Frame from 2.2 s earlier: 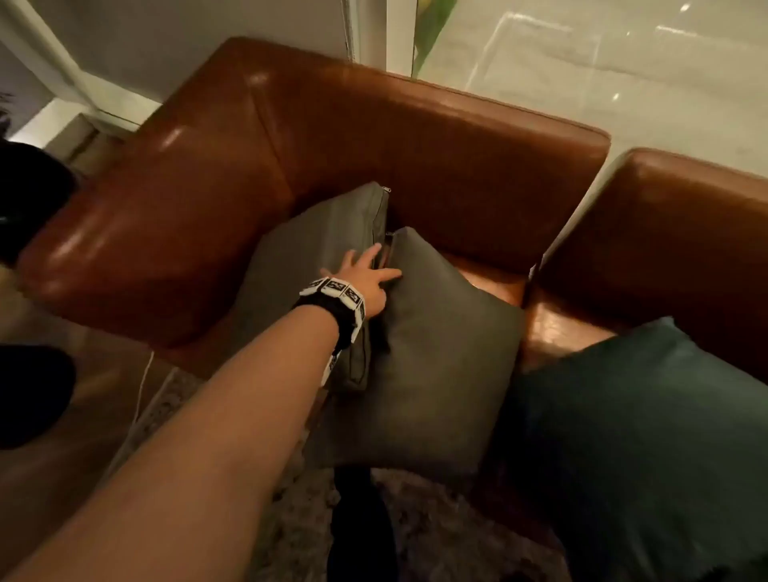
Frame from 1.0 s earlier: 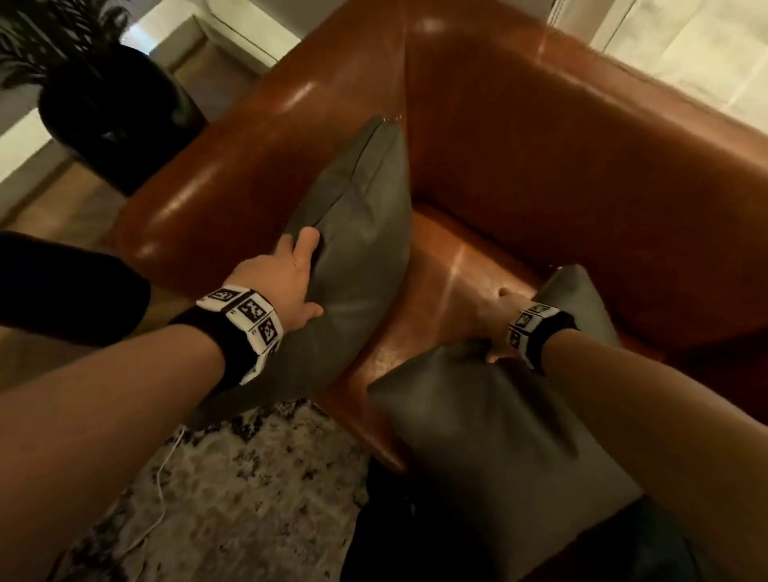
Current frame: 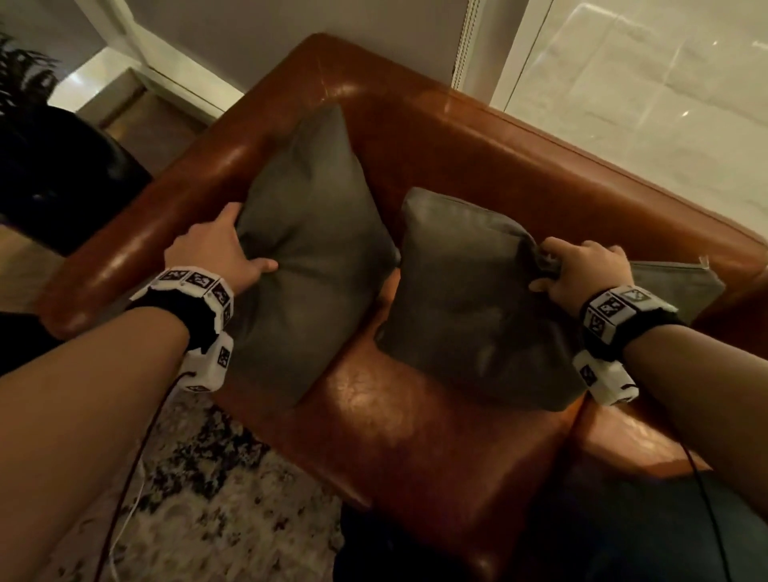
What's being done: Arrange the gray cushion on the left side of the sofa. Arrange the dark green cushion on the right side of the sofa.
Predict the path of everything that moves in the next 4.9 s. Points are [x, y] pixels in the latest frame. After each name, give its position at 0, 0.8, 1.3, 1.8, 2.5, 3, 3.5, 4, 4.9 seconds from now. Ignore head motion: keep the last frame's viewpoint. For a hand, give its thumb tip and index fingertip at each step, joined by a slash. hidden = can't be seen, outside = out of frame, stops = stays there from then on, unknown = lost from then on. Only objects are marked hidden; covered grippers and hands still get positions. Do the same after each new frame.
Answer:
gray cushion: [306, 264] [307, 270] [360, 344] hidden hidden hidden hidden hidden hidden
gray cushion: [498, 306] [504, 301] [422, 272] [422, 272] [422, 272] [422, 272] hidden hidden hidden
dark green cushion: [648, 534] [648, 534] [648, 534] [648, 534] [648, 534] [648, 534] outside outside outside
left hand: [276, 264]/[241, 212] [281, 296]/[263, 204] unknown
right hand: [531, 281]/[541, 252] [537, 272]/[553, 232] unknown

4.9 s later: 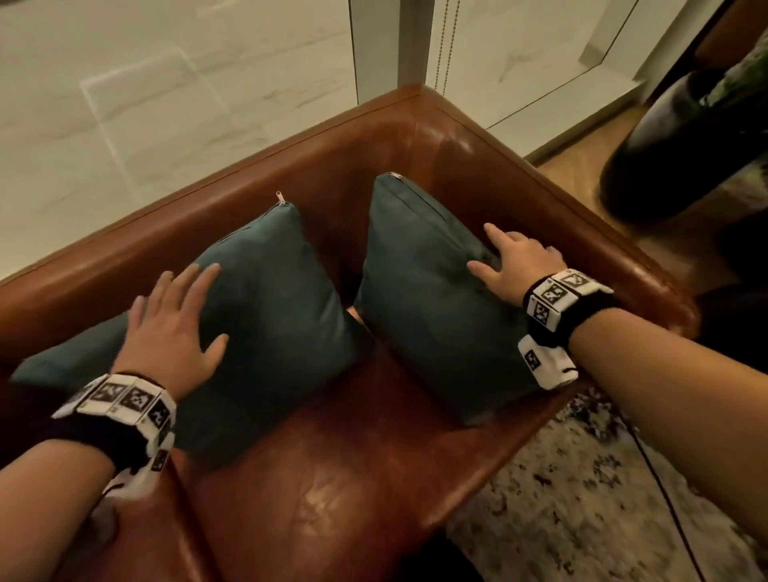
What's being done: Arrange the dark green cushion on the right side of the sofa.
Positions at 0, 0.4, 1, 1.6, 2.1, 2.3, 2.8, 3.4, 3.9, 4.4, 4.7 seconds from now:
dark green cushion: [228, 336] [287, 281] stops
dark green cushion: [450, 300] [459, 309] [499, 337] [477, 323] [476, 314] [475, 314] [491, 315] [492, 322] [482, 315] [476, 316] [487, 322]
left hand: [226, 340]/[209, 264] [392, 347]/[407, 301] [523, 305]/[540, 284] [426, 201]/[417, 189] [423, 209]/[428, 206] [425, 209]/[418, 202] [502, 276]/[513, 253] [519, 277]/[514, 266] [456, 209]/[446, 207] [430, 195]/[419, 192] [509, 266]/[524, 239]
right hand: [470, 262]/[488, 224] [546, 350]/[573, 326] [541, 320]/[566, 295] [605, 340]/[598, 345] [616, 341]/[608, 342] [618, 336]/[612, 341] [562, 316]/[586, 310] [553, 300]/[558, 310] [579, 310]/[594, 342] [598, 321]/[611, 358] [566, 307]/[576, 310]

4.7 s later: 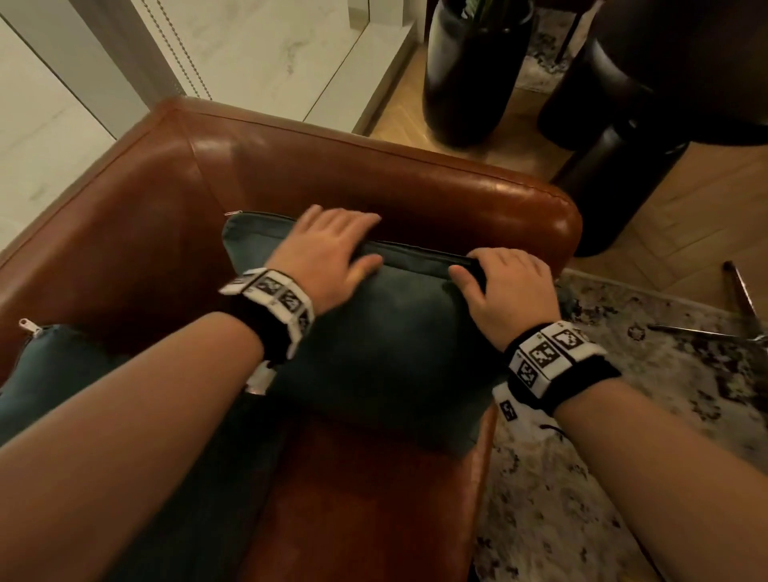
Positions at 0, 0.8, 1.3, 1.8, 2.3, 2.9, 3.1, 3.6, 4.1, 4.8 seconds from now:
dark green cushion: [390, 326] [389, 327] [388, 328] [372, 322] [379, 321] [371, 327] [364, 328] [372, 326] [372, 323] [381, 324]
left hand: [375, 254]/[375, 215] [392, 302]/[400, 257] [380, 331]/[389, 282] [328, 293]/[328, 249] [345, 323]/[336, 273] [351, 428]/[313, 401] [280, 420]/[258, 387] [290, 317]/[257, 286] [271, 349]/[252, 334] [267, 334]/[249, 315]
right hand: [456, 265]/[468, 259] [408, 305]/[422, 261] [406, 343]/[419, 287] [387, 349]/[384, 296] [403, 399]/[373, 370] [342, 373]/[319, 323] [293, 381]/[267, 333] [346, 333]/[325, 291] [359, 313]/[352, 259] [362, 315]/[362, 257]

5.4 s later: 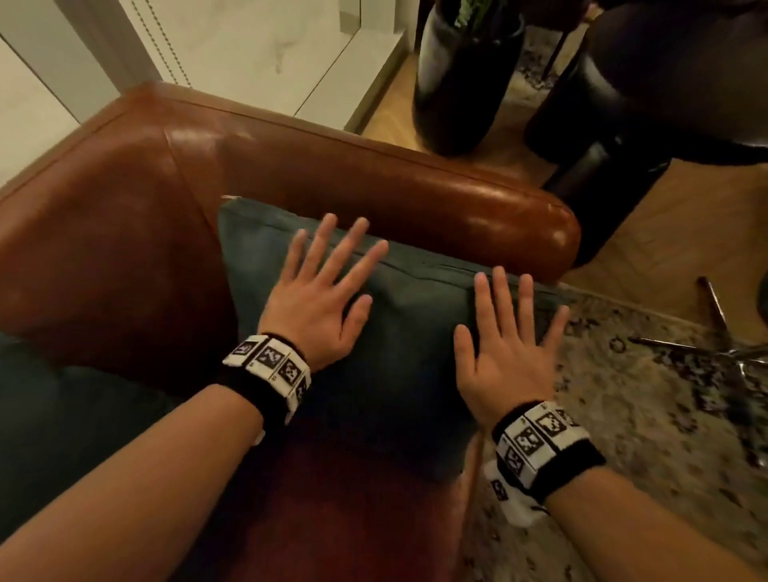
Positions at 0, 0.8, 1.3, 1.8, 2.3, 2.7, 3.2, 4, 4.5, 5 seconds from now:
dark green cushion: [390, 336] [387, 331] [386, 328] [370, 329] [382, 332] [375, 335] [366, 335] [365, 347] [373, 334] [380, 338]
left hand: [365, 297]/[374, 243] [387, 283]/[394, 240] [381, 279]/[391, 239] [448, 356]/[465, 304] [377, 285]/[382, 241] [294, 262]/[268, 214] [255, 347]/[237, 325] [281, 331]/[248, 309] [252, 378]/[240, 365] [368, 308]/[375, 262]
right hand: [461, 326]/[485, 277] [419, 437]/[396, 399] [403, 425]/[387, 384] [493, 320]/[508, 274] [413, 337]/[421, 279] [438, 302]/[448, 255] [396, 300]/[405, 252] [349, 340]/[338, 290] [342, 335]/[330, 284] [408, 317]/[421, 270]

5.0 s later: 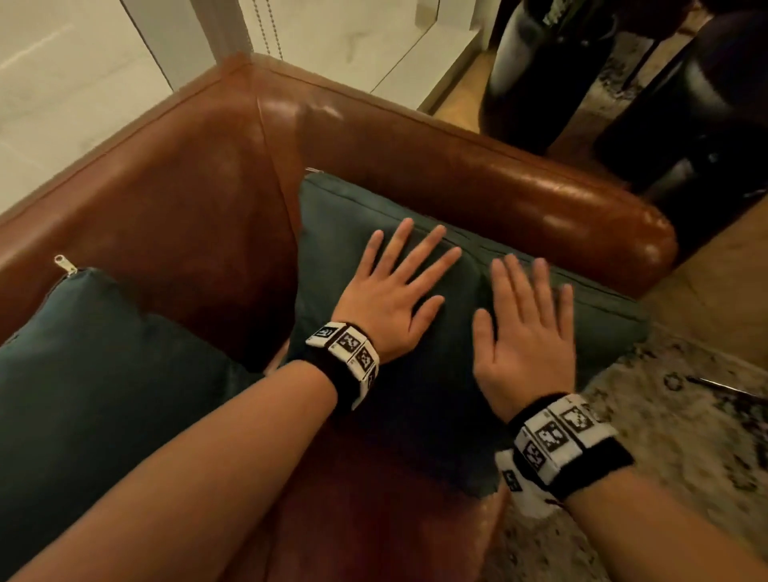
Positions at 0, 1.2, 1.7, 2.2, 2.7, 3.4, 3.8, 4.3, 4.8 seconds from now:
dark green cushion: [444, 330] [435, 328] [440, 324] [419, 332] [431, 331] [435, 322] [433, 329] [432, 326] [422, 316]
left hand: [436, 298]/[449, 252] [354, 228]/[359, 187] [414, 279]/[433, 236] [351, 385]/[322, 363] [334, 308]/[307, 281] [377, 253]/[386, 208] [296, 215]/[299, 207] [294, 195]/[299, 195] [266, 198]/[273, 200]
right hand: [479, 312]/[497, 266] [554, 313]/[570, 272] [448, 494]/[404, 465] [522, 285]/[541, 239] [412, 341]/[406, 291] [485, 309]/[496, 263] [645, 341]/[610, 339] [632, 341]/[631, 337] [654, 319]/[620, 307]

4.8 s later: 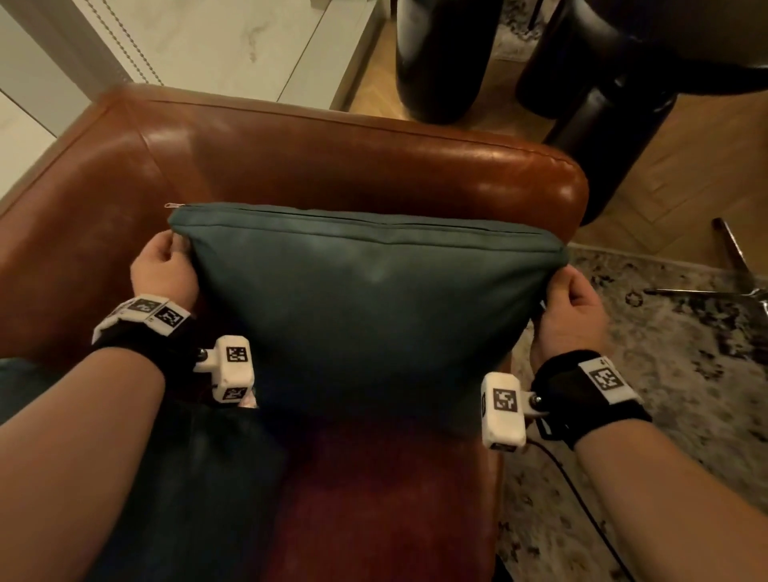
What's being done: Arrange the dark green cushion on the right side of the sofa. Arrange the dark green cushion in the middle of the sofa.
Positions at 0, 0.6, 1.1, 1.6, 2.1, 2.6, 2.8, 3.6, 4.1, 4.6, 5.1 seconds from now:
dark green cushion: [162, 492] [162, 492] [162, 492] [162, 492] [162, 492] [162, 492] [162, 492] [162, 492] [162, 492] [162, 492] outside
dark green cushion: [366, 312] [365, 319] [365, 306] [376, 303] [375, 309] [367, 315] [370, 311] [372, 306] [374, 312] [373, 319] [268, 313]
left hand: [179, 235]/[190, 234] [182, 277]/[191, 286] [194, 281]/[215, 281] [226, 321]/[228, 307] [227, 338]/[225, 328] [255, 354]/[241, 351] [246, 364]/[241, 355] unknown
right hand: [571, 261]/[545, 255] [555, 310]/[539, 295] [548, 305]/[531, 294] [538, 313]/[533, 304] [513, 354]/[517, 347] [512, 395]/[514, 363] [501, 384]/[503, 365] [494, 413]/[487, 402] [506, 394]/[510, 373] [450, 265]/[464, 227] [109, 464]/[119, 377]

